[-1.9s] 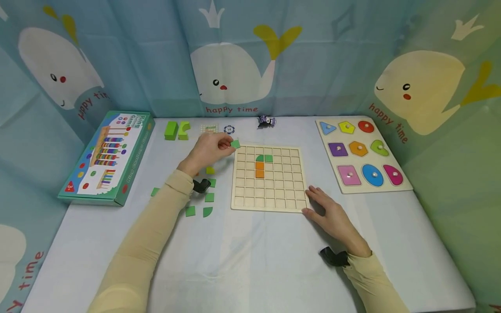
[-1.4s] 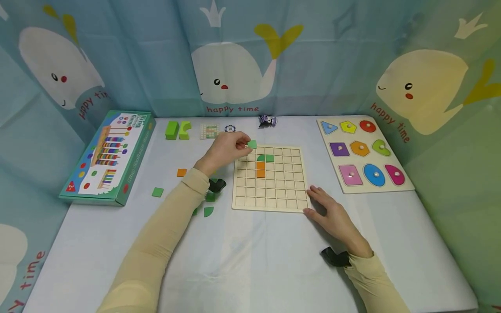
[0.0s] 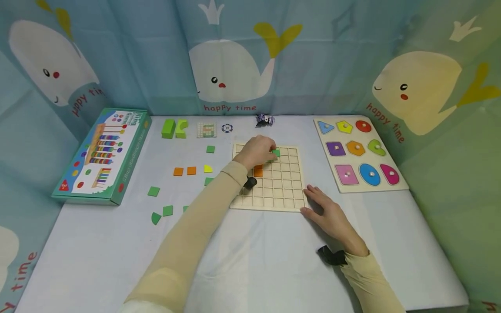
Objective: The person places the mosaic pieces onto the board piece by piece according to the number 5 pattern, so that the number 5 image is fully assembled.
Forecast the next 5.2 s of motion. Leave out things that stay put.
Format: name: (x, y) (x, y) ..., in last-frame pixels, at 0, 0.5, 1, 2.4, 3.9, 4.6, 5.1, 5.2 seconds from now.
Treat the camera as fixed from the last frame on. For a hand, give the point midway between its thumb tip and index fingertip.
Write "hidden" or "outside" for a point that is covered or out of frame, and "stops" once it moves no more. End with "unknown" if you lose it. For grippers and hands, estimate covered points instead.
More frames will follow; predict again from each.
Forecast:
green square mosaic tile: (211, 150) (211, 150) (211, 150) (211, 150) (229, 139) (258, 142) (273, 148) (275, 149)
left hand: (286, 154) (286, 158) (284, 153) (219, 145) (239, 140) (268, 143) (283, 149) (285, 150)

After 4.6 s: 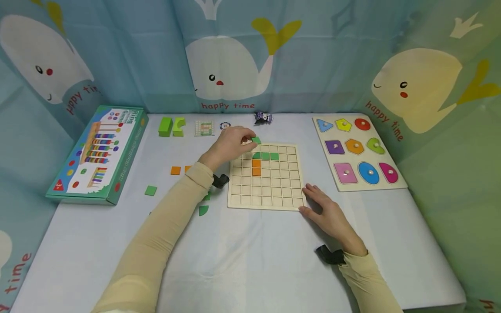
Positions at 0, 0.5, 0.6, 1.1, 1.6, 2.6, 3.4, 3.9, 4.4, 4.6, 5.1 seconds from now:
green square mosaic tile: (257, 141) (271, 147) (274, 148) (280, 152) (283, 157) stops
orange square mosaic tile: (175, 170) (175, 170) (175, 170) (175, 170) (175, 170) (175, 170) (175, 170) (175, 170) (175, 171) (175, 170) (192, 164)
left hand: (266, 142) (281, 148) (284, 149) (291, 152) (294, 156) (295, 154) (239, 147) (196, 158) (185, 171) (184, 171) (202, 165)

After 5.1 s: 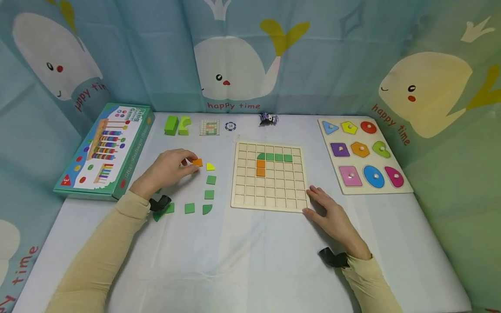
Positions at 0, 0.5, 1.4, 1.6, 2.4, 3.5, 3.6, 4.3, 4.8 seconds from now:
orange square mosaic tile: (197, 163) (220, 160) (261, 159) (268, 163) (277, 170) (271, 174) stops
left hand: (207, 165) (230, 162) (271, 161) (278, 164) (287, 170) (281, 174) (281, 175) (269, 169) (213, 161)

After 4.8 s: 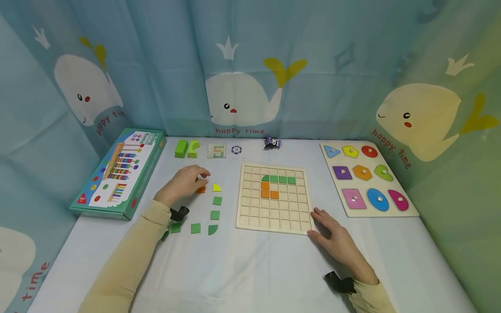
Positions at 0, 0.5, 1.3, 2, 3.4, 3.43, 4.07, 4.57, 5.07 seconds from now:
orange square mosaic tile: (201, 190) (201, 188) (199, 184) (211, 179) (267, 180) (268, 180) (280, 191) (284, 194) (284, 195)
left hand: (220, 179) (209, 190) (208, 185) (221, 181) (277, 181) (279, 182) (291, 191) (294, 193) (294, 194)

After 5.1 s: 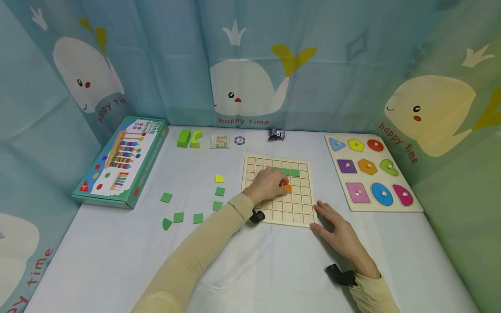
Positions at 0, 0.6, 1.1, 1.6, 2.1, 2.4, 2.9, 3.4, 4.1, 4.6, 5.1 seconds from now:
yellow quarter-circle mosaic tile: (219, 179) (219, 179) (219, 179) (219, 179) (220, 180) (220, 177) (221, 172) (236, 172) (266, 176) (289, 184) (297, 188)
left hand: (298, 188) (279, 183) (242, 177) (226, 180) (228, 181) (227, 179) (229, 174) (243, 173) (273, 177) (296, 185) (304, 189)

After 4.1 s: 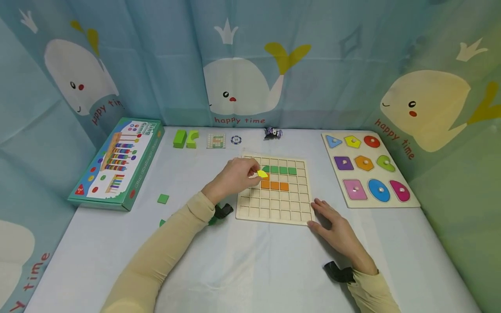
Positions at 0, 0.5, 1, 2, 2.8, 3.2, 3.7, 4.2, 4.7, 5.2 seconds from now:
yellow quarter-circle mosaic tile: (262, 175) (285, 182) (293, 187) stops
green square mosaic tile: (217, 191) (217, 191) (217, 191) (217, 191) (217, 191) (217, 191) (217, 191) (218, 191) (232, 182) (265, 178)
left hand: (270, 176) (293, 184) (301, 187) (300, 187) (277, 182) (244, 180) (226, 191) (227, 192) (241, 182) (274, 181)

